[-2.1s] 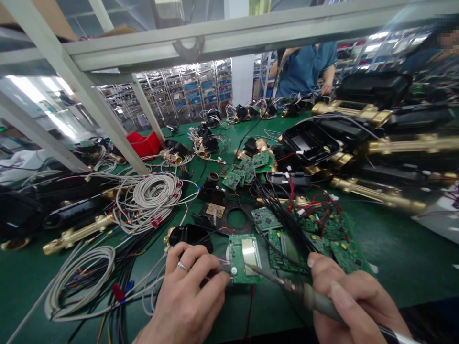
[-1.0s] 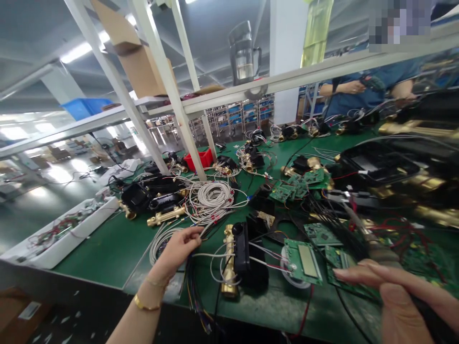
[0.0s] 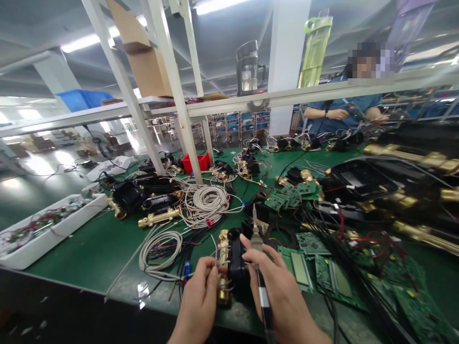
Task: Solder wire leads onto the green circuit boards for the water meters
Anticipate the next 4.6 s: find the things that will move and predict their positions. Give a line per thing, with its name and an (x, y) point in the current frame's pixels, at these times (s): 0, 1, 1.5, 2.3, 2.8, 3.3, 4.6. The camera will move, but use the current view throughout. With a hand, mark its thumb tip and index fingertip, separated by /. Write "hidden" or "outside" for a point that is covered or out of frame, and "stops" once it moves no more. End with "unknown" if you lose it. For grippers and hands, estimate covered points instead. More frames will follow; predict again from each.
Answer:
soldering iron: (260, 268) (255, 273) (253, 275) (253, 273) (253, 271) (248, 264) (308, 278)
green circuit board with LCD: (296, 269) (296, 269) (296, 269) (296, 269) (296, 269) (296, 269) (284, 272)
left hand: (217, 265)/(221, 272) (219, 270)/(227, 257) (216, 288)/(231, 269) (216, 296)/(227, 272) (215, 279)/(229, 278) (221, 270)/(226, 253) (223, 266)/(222, 266)
right hand: (255, 272)/(241, 260) (250, 277)/(236, 266) (252, 279)/(235, 267) (254, 282)/(238, 267) (253, 280)/(238, 268) (249, 280)/(232, 263) (294, 276)/(288, 270)

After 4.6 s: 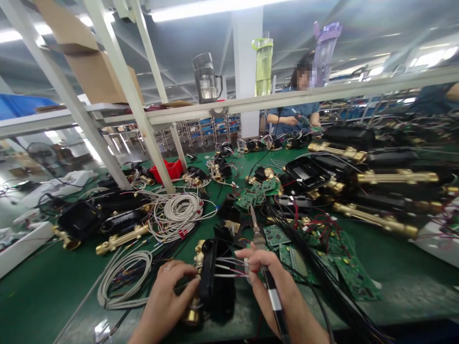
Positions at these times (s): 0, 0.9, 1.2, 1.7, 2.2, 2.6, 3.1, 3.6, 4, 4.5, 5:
soldering iron: (266, 269) (272, 275) (277, 270) (296, 271) (331, 272) (325, 300) (309, 296) (306, 294) (306, 294) (314, 295) (318, 297)
green circuit board with LCD: (250, 268) (253, 264) (260, 264) (263, 260) stops
brass water meter with black housing: (209, 278) (219, 247) (219, 245) (221, 244) stops
left hand: (195, 277)/(195, 276) (237, 270)/(248, 279) (237, 267)/(243, 273) (239, 271)/(244, 277) (243, 269)/(247, 278) stops
right hand: (256, 270)/(249, 266) (261, 272)/(255, 269) (259, 281)/(260, 266) (274, 272)/(278, 270) (353, 269)/(324, 261) (321, 277)/(336, 307) (310, 275)/(323, 303) (308, 275)/(322, 303) (308, 275)/(321, 302) (314, 274)/(328, 303) (318, 274)/(332, 303)

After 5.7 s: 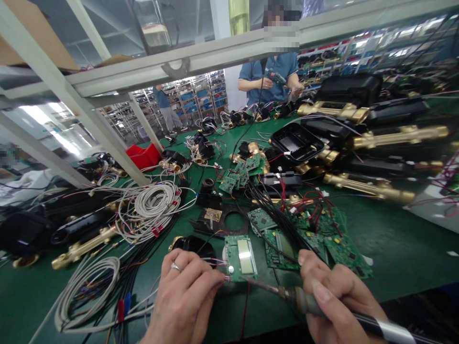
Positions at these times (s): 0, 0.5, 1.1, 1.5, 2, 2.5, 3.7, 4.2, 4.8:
soldering iron: (313, 304) (303, 301) (293, 300) (291, 299) (292, 299) (298, 301) (315, 271) (242, 159) (217, 170)
brass water meter with black housing: (192, 248) (192, 246) (192, 246) (191, 246) (191, 247) (191, 247) (179, 259) (184, 276) (182, 285)
left hand: (214, 274)/(225, 282) (215, 276)/(228, 284) (212, 277)/(226, 285) (212, 275)/(226, 283) (212, 277)/(227, 285) (212, 276)/(226, 285) (205, 279)/(216, 279) (188, 277)/(187, 257) (187, 279)/(185, 258)
right hand: (313, 274)/(329, 308) (303, 271)/(317, 303) (295, 272)/(310, 304) (293, 272)/(310, 304) (293, 272)/(308, 304) (300, 272)/(313, 306) (307, 244)/(307, 265) (224, 152)/(228, 164) (204, 170)/(215, 177)

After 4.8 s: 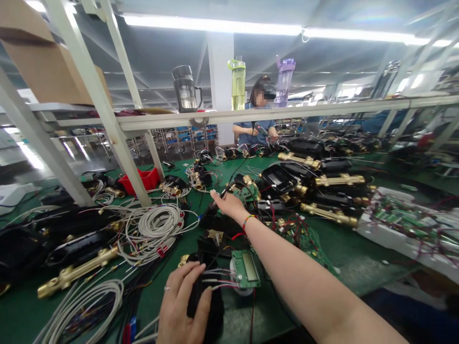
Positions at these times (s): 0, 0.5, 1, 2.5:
green circuit board with LCD: (246, 269) (246, 269) (236, 286) (176, 254)
brass water meter with black housing: (201, 291) (200, 304) (184, 320) (156, 318)
left hand: (204, 287)/(203, 268) (204, 266)/(204, 252) (182, 281)/(189, 255) (136, 294)/(134, 276)
right hand: (211, 194)/(219, 201) (259, 303)/(242, 309) (258, 306)/(247, 309) (178, 224)/(171, 233)

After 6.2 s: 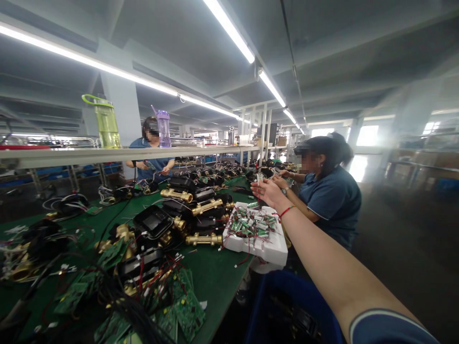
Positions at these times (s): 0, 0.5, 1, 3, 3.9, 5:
green battery with red lead: (260, 179) (195, 202) (127, 312) hidden hidden hidden
white adhesive backing paper: hidden (194, 202) (127, 312) hidden hidden hidden
right hand: (255, 177)/(253, 179) (191, 201)/(192, 209) (131, 314)/(124, 314) unknown

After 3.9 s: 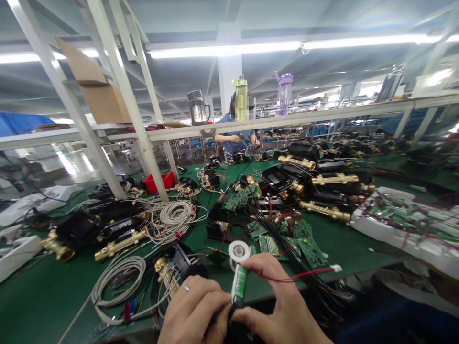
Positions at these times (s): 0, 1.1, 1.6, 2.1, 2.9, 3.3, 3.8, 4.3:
green battery with red lead: (239, 285) (241, 291) (237, 298) (238, 311) (230, 311) (247, 307) (238, 253) (232, 240)
white adhesive backing paper: (235, 284) (235, 288) (232, 295) (231, 311) (224, 310) (209, 308) hidden hidden
right hand: (233, 311)/(239, 272) (233, 310)/(241, 272) (235, 318)/(237, 282) outside/(239, 287) outside/(228, 287) outside/(238, 278) (248, 261)/(234, 240) (237, 238)/(229, 232)

